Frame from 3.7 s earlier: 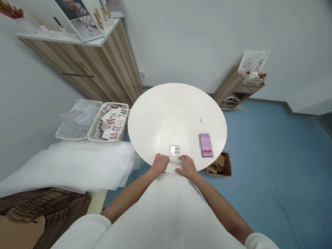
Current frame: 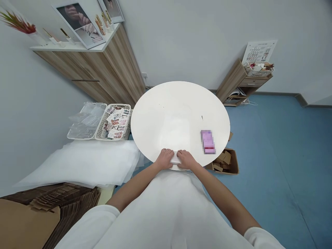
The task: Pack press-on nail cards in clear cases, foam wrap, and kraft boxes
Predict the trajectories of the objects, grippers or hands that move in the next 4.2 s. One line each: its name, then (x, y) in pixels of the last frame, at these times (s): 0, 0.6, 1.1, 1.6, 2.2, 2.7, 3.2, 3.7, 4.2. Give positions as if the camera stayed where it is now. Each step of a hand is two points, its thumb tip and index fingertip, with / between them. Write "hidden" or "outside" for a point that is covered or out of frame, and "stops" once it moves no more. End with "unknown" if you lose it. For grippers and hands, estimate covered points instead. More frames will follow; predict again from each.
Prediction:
white foam wrap sheet: (175, 145) (176, 140) (174, 140) (174, 142) (176, 141) (174, 140) (176, 144) (176, 139) (178, 139)
left hand: (172, 164)/(174, 157) (170, 151)/(172, 147) (165, 149)/(166, 140) (170, 154)/(173, 149) (173, 150)/(171, 154) (165, 143)/(165, 138) (173, 156)/(176, 149) (172, 142)/(170, 147) (175, 149)/(176, 141)
right hand: (179, 165)/(178, 158) (178, 148)/(178, 146) (181, 148)/(181, 142) (178, 155)/(176, 150) (179, 152)/(179, 151) (182, 145)/(179, 142) (181, 157)/(179, 150) (180, 144)/(180, 140) (182, 141)/(189, 132)

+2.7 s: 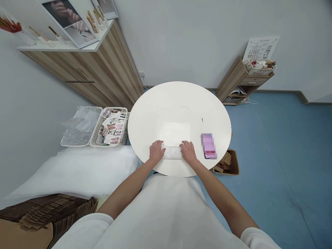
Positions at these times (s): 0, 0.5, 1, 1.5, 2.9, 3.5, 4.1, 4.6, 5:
white foam wrap sheet: (173, 145) (176, 149) (175, 144) (177, 144) (176, 150) (175, 151) (170, 152) (173, 150) (173, 150)
left hand: (165, 149)/(164, 143) (172, 162)/(175, 155) (171, 147)/(169, 152) (175, 155)/(176, 146) (176, 155)/(175, 143) (177, 172)/(184, 163) (166, 159)/(156, 152) (168, 160)/(168, 155) (173, 167)/(176, 156)
right hand: (182, 150)/(179, 147) (181, 163)/(179, 155) (180, 149)/(180, 145) (182, 145)/(189, 136) (181, 159)/(180, 153) (184, 160)/(182, 152) (177, 161)/(173, 153) (174, 159)/(171, 152) (178, 155)/(175, 150)

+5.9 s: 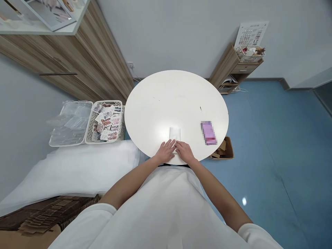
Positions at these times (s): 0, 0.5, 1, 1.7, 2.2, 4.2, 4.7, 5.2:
white foam wrap sheet: (175, 140) (175, 141) (174, 142) (175, 144) (175, 145) (136, 120) stops
left hand: (174, 155)/(178, 146) (171, 155)/(174, 144) (170, 156)/(175, 146) (171, 146)/(169, 142) (171, 146)/(170, 144) (132, 125)/(131, 121) (132, 128)/(128, 122) (136, 138)/(133, 134)
right hand: (178, 150)/(174, 146) (178, 151)/(174, 145) (178, 155)/(173, 147) (177, 143)/(179, 137) (181, 147)/(180, 142) unknown

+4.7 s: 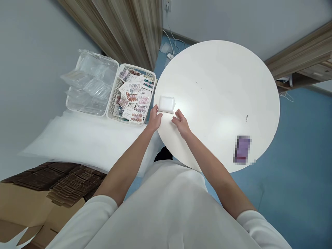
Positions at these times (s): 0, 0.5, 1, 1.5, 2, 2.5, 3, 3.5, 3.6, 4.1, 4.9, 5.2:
kraft cardboard mailer box: (32, 211) (32, 211) (32, 211) (32, 211) (50, 211) (38, 217) (19, 230) (24, 233) (12, 234) (73, 193) (214, 155) (213, 151)
left hand: (161, 115)/(157, 105) (164, 132)/(161, 123) (150, 186)/(145, 175) (79, 235)/(77, 224) (73, 230)/(78, 219) (54, 244)/(71, 229) outside outside outside outside/(42, 236) (187, 167)/(184, 157) (190, 158)/(186, 148)
right hand: (173, 120)/(179, 109) (187, 146)/(186, 139) (172, 166)/(168, 163) (116, 199)/(107, 195) (94, 212)/(84, 210) (75, 230)/(80, 221) outside/(17, 239) outside outside (98, 230)/(98, 207) (236, 177)/(231, 170) (234, 173)/(230, 169)

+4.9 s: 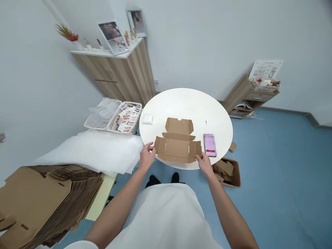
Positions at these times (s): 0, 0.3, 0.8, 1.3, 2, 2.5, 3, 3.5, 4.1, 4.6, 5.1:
kraft cardboard mailer box: (178, 142) (181, 143) (179, 136) (180, 136) (179, 137) (178, 137) (176, 137) (175, 138) (172, 138) stops
left hand: (154, 149)/(153, 143) (160, 147)/(158, 142) (160, 141)/(159, 136) (170, 153)/(174, 149) (170, 151)/(174, 135) (169, 152)/(176, 136) (165, 152)/(157, 136) (158, 145)/(160, 142) (162, 144)/(161, 142) (161, 144)/(161, 145) (162, 146)/(161, 141)
right hand: (196, 155)/(194, 153) (197, 157)/(196, 156) (194, 151)/(193, 149) (193, 142)/(194, 138) (192, 142)/(186, 138) (183, 145)/(186, 135) (178, 154)/(178, 139) (177, 154)/(177, 139) (173, 155)/(173, 139) (173, 157)/(174, 138) (173, 158)/(174, 139)

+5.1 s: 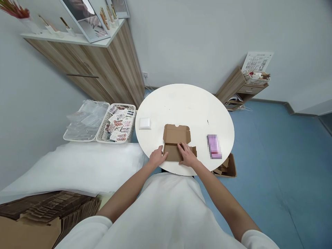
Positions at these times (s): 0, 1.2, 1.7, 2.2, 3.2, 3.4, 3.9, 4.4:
kraft cardboard mailer box: (176, 143) (178, 143) (182, 143) (183, 143) (188, 137) (188, 138) (189, 135) (189, 135)
left hand: (166, 153)/(163, 147) (174, 161)/(171, 141) (176, 159)/(171, 141) (171, 155)/(172, 148) (178, 151)/(176, 147) (179, 153)/(175, 148) (173, 154)/(168, 149) (144, 133)/(138, 130)
right hand: (179, 165)/(178, 144) (193, 156)/(192, 150) (192, 155)/(193, 153) (194, 156)/(194, 153) (200, 154)/(199, 151) (199, 156)/(198, 152) (201, 152)/(206, 144) (162, 131)/(164, 128)

